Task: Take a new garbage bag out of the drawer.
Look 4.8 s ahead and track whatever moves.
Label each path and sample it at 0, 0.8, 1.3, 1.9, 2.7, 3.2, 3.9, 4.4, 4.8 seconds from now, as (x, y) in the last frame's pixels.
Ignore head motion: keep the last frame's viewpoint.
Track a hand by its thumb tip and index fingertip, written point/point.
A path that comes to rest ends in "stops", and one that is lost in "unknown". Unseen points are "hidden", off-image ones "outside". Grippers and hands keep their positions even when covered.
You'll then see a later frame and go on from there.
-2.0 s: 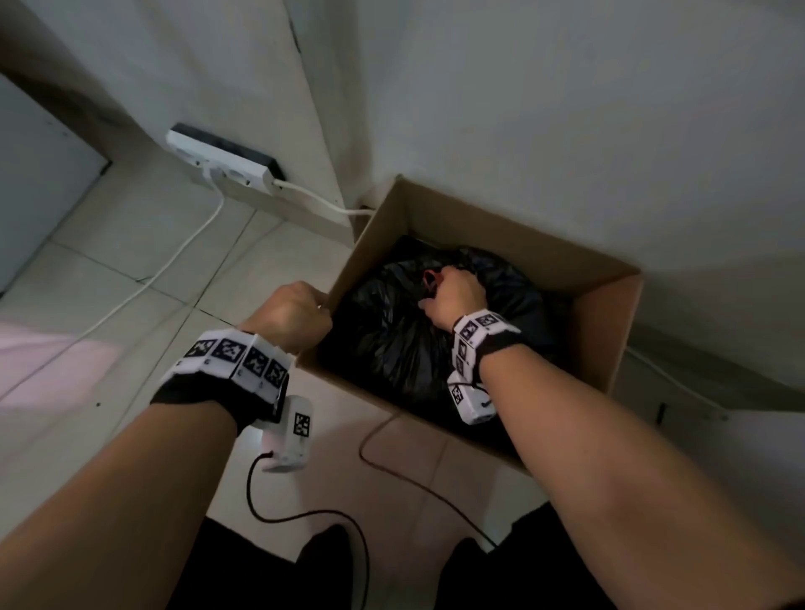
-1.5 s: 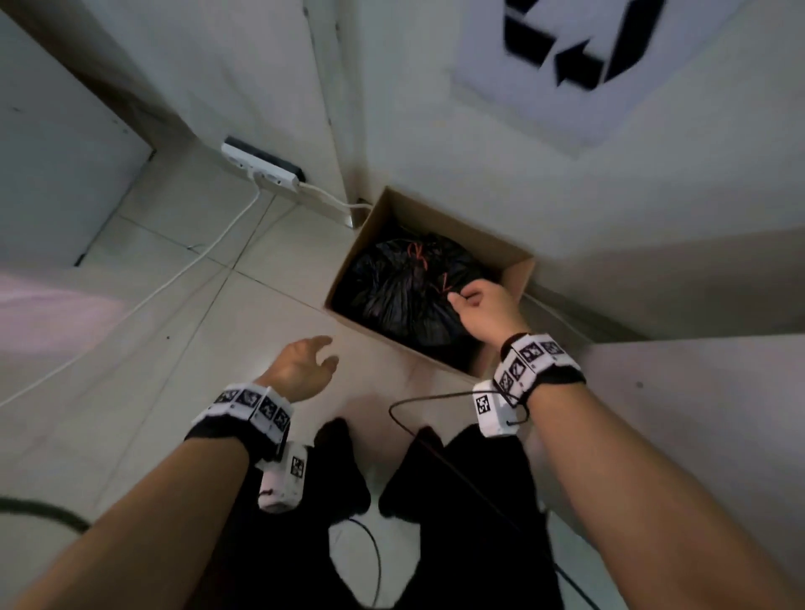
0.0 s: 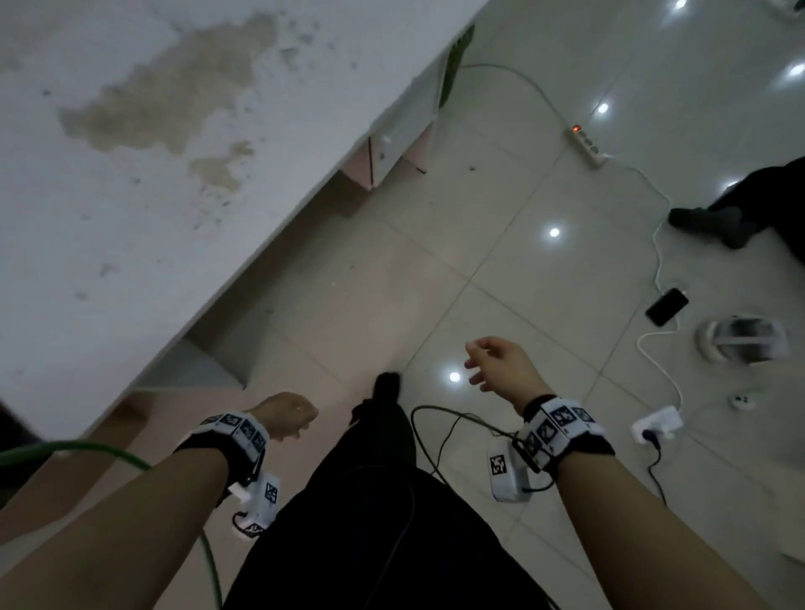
white desk drawer: hidden hidden hidden (423, 60) (477, 83) (475, 86) (468, 86) (427, 61) (417, 61)
empty black garbage bag: hidden hidden hidden hidden (443, 85) (452, 35) (384, 62) (375, 65) (370, 66)
left hand: (314, 410)/(312, 418) (486, 189)/(488, 197) (421, 52)/(414, 49) (411, 70)/(393, 63) (435, 121)/(434, 77) (447, 20)/(436, 17) (390, 66)/(362, 49) (377, 99)/(361, 92) (375, 98)/(357, 91)
right hand: (470, 345)/(468, 352) (569, 155)/(575, 161) (450, 53)/(448, 64) (419, 54)/(416, 75) (481, 104)/(487, 120) (480, 105)/(483, 123) (471, 104)/(473, 122) (425, 60)/(425, 84) (415, 63)/(412, 80)

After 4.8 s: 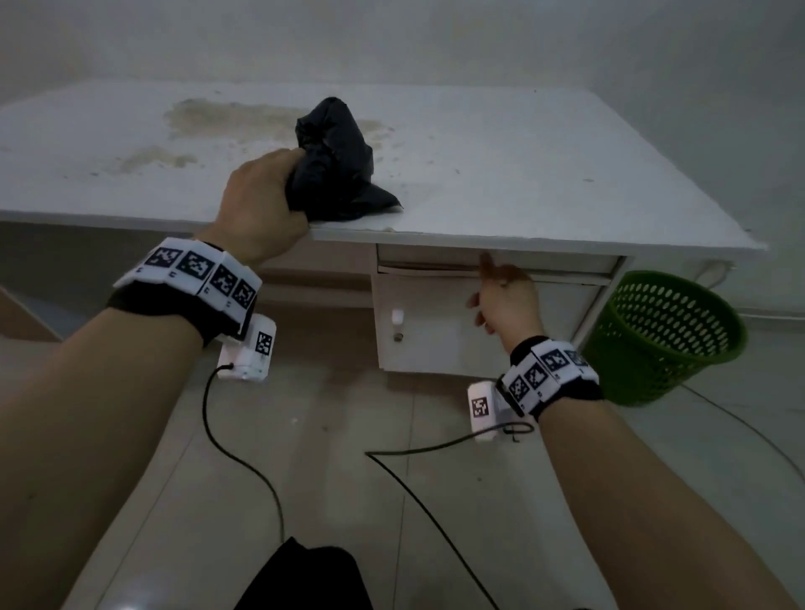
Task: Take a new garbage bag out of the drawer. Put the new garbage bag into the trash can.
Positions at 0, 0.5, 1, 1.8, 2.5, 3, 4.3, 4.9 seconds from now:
empty black garbage bag: (337, 166) (507, 318) outside outside (724, 301) (742, 276) (745, 243) (751, 252)
left hand: (311, 204)/(307, 186) (502, 368)/(480, 338) outside/(759, 469) outside (693, 273)/(689, 276) (749, 240)/(731, 249) (750, 256)/(750, 236) (635, 243)/(628, 242)
right hand: (484, 256)/(478, 278) outside outside outside (752, 293)/(740, 292) (740, 280)/(729, 261) (764, 256)/(750, 246) outside

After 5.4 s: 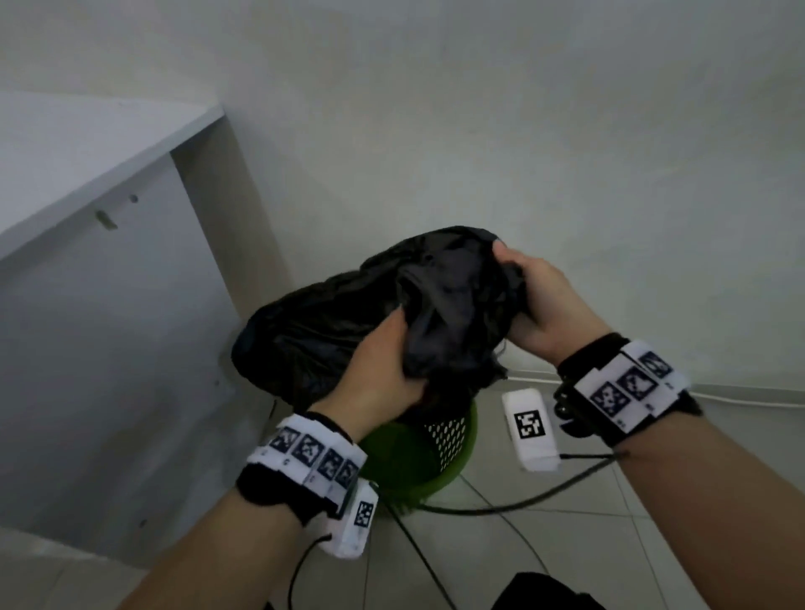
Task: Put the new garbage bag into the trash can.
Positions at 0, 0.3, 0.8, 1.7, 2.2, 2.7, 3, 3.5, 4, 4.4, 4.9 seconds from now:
empty black garbage bag: (402, 321) (400, 296) (380, 277) (328, 369) (373, 372) (389, 437) (395, 451) (399, 428) (399, 421) (393, 417) (389, 417)
left hand: (450, 370)/(425, 303) (383, 259)/(378, 230) (308, 245)/(320, 231) (328, 321)/(316, 282) (302, 301)/(319, 309) (277, 374)/(261, 393) (296, 348)/(298, 356) (305, 365)/(336, 365) (321, 391)/(327, 389) (321, 396)/(288, 376) (331, 441)/(308, 410)
right hand: (487, 248)/(458, 254) (418, 382)/(453, 295) (479, 297)/(494, 303) (394, 365)/(379, 361) (463, 393)/(484, 319) (496, 381)/(481, 368) (501, 395)/(509, 375) (489, 386)/(463, 367) (471, 390)/(459, 389) (481, 411)/(464, 377) (472, 432)/(470, 419)

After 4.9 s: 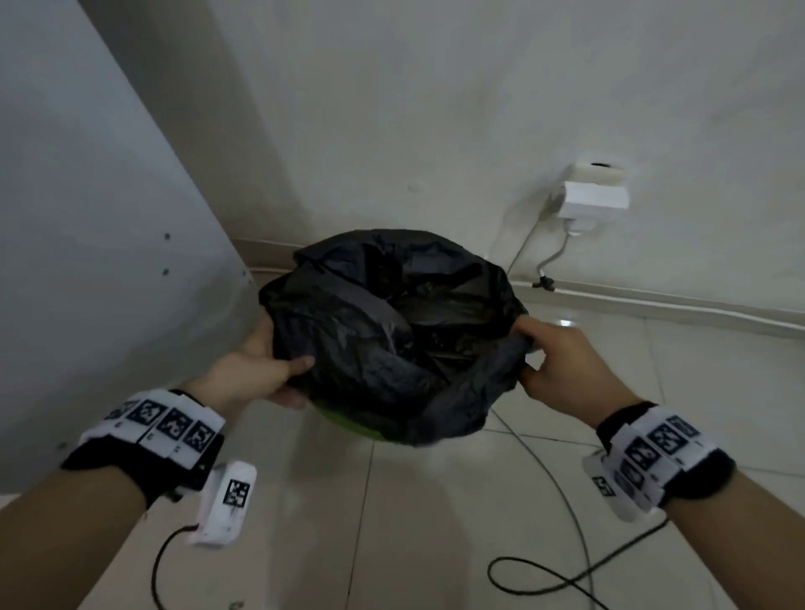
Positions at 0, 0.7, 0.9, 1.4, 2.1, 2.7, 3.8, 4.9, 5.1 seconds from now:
empty black garbage bag: (396, 333) (393, 307) (390, 323) (420, 442) (449, 502) (450, 490) (372, 416) (384, 300) (389, 299)
green perforated trash can: (396, 346) (396, 346) (392, 324) (430, 444) (441, 501) (431, 499) (365, 419) (385, 313) (389, 316)
left hand: (316, 359)/(290, 315) (256, 329)/(247, 319) (328, 341)/(304, 302) (341, 379)/(346, 363) (361, 404)/(359, 396) (353, 400)/(372, 375) (278, 358)/(290, 338) (314, 311)/(307, 305) (302, 309)/(304, 310)
right hand: (512, 363)/(512, 346) (516, 381)/(515, 359) (481, 390)/(462, 345) (368, 440)/(377, 415) (405, 454)/(412, 452) (392, 445)/(400, 426) (499, 325)/(488, 331) (473, 349)/(463, 356) (484, 338)/(471, 333)

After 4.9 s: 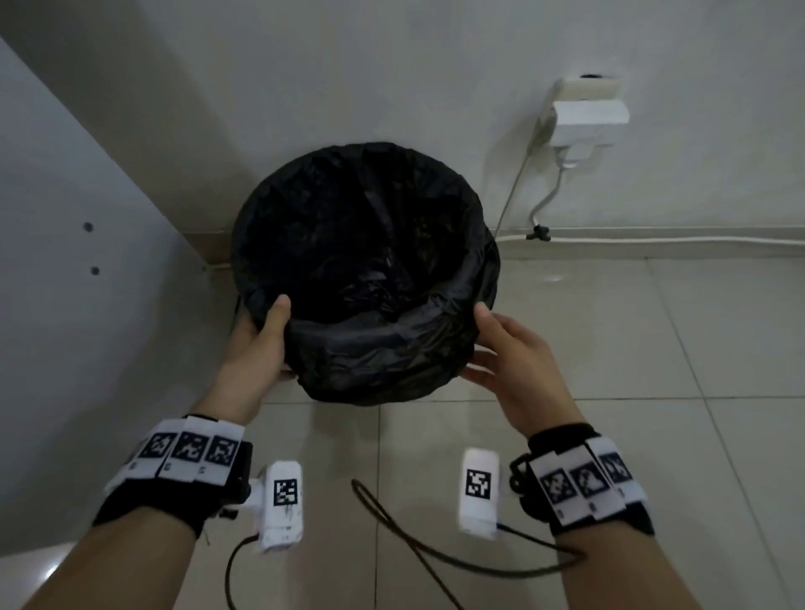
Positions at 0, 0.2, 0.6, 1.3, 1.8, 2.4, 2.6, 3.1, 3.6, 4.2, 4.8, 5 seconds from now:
empty black garbage bag: (365, 267) (370, 267) (370, 284) (364, 273) (365, 273) (364, 258) (365, 257) (367, 257) stops
green perforated trash can: (365, 270) (370, 276) (366, 288) stops
left hand: (282, 291)/(276, 288) (268, 291)/(273, 294) (309, 384)/(326, 374) (367, 386)/(376, 399) (377, 382)/(397, 391) (382, 359)/(377, 360) (375, 352)/(374, 353) (391, 363)/(394, 360) (381, 357)/(391, 352) (395, 360)/(392, 349) (402, 365)/(407, 360) (398, 362)/(402, 360)
right hand: (477, 306)/(465, 318) (486, 296)/(471, 292) (489, 343)/(485, 334) (377, 383)/(372, 374) (376, 393)/(376, 393) (365, 405)/(383, 378) (408, 376)/(389, 372) (416, 381)/(420, 373) (404, 362)/(393, 368) (386, 394)/(398, 374) (424, 362)/(432, 375) (392, 391)/(401, 366)

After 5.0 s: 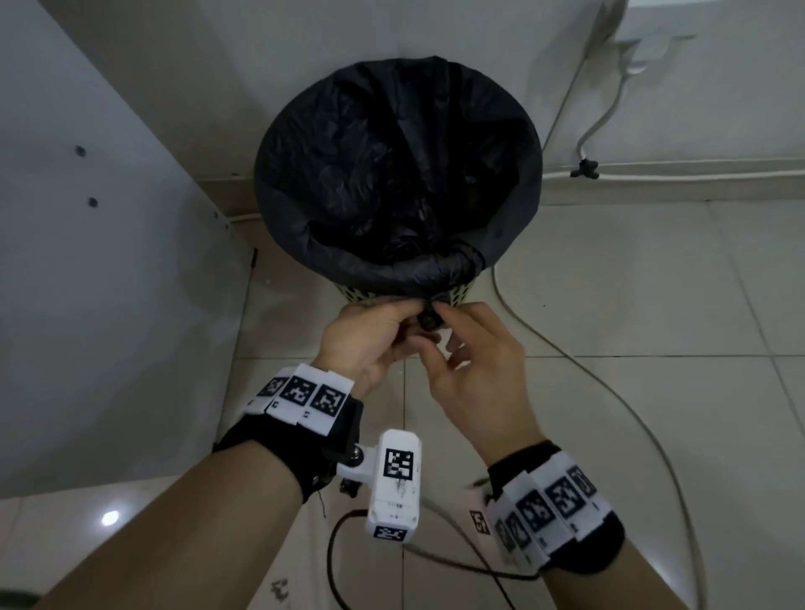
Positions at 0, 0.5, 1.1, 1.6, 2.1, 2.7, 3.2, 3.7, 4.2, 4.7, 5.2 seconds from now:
empty black garbage bag: (399, 179) (402, 184) (400, 182) (403, 180) (408, 187) (414, 184) (417, 181) (396, 183) (405, 179) (409, 179) (398, 179)
left hand: (428, 305)/(433, 303) (431, 306)/(436, 304) (439, 306)/(443, 308) (427, 296)/(432, 298) (421, 313)/(426, 315) (450, 299)/(454, 300) (451, 293)/(460, 304) (433, 279)/(461, 300) (421, 257)/(430, 274) (406, 257)/(415, 271) (351, 244)/(364, 255)
right hand: (422, 335)/(432, 307) (451, 306)/(448, 314) (436, 310)/(433, 320) (437, 335)/(440, 298) (449, 321)/(436, 304) (461, 295)/(452, 307) (472, 293)/(468, 297) (480, 257)/(462, 288) (451, 260)/(450, 256) (454, 260)/(448, 258) (469, 245)/(453, 264)

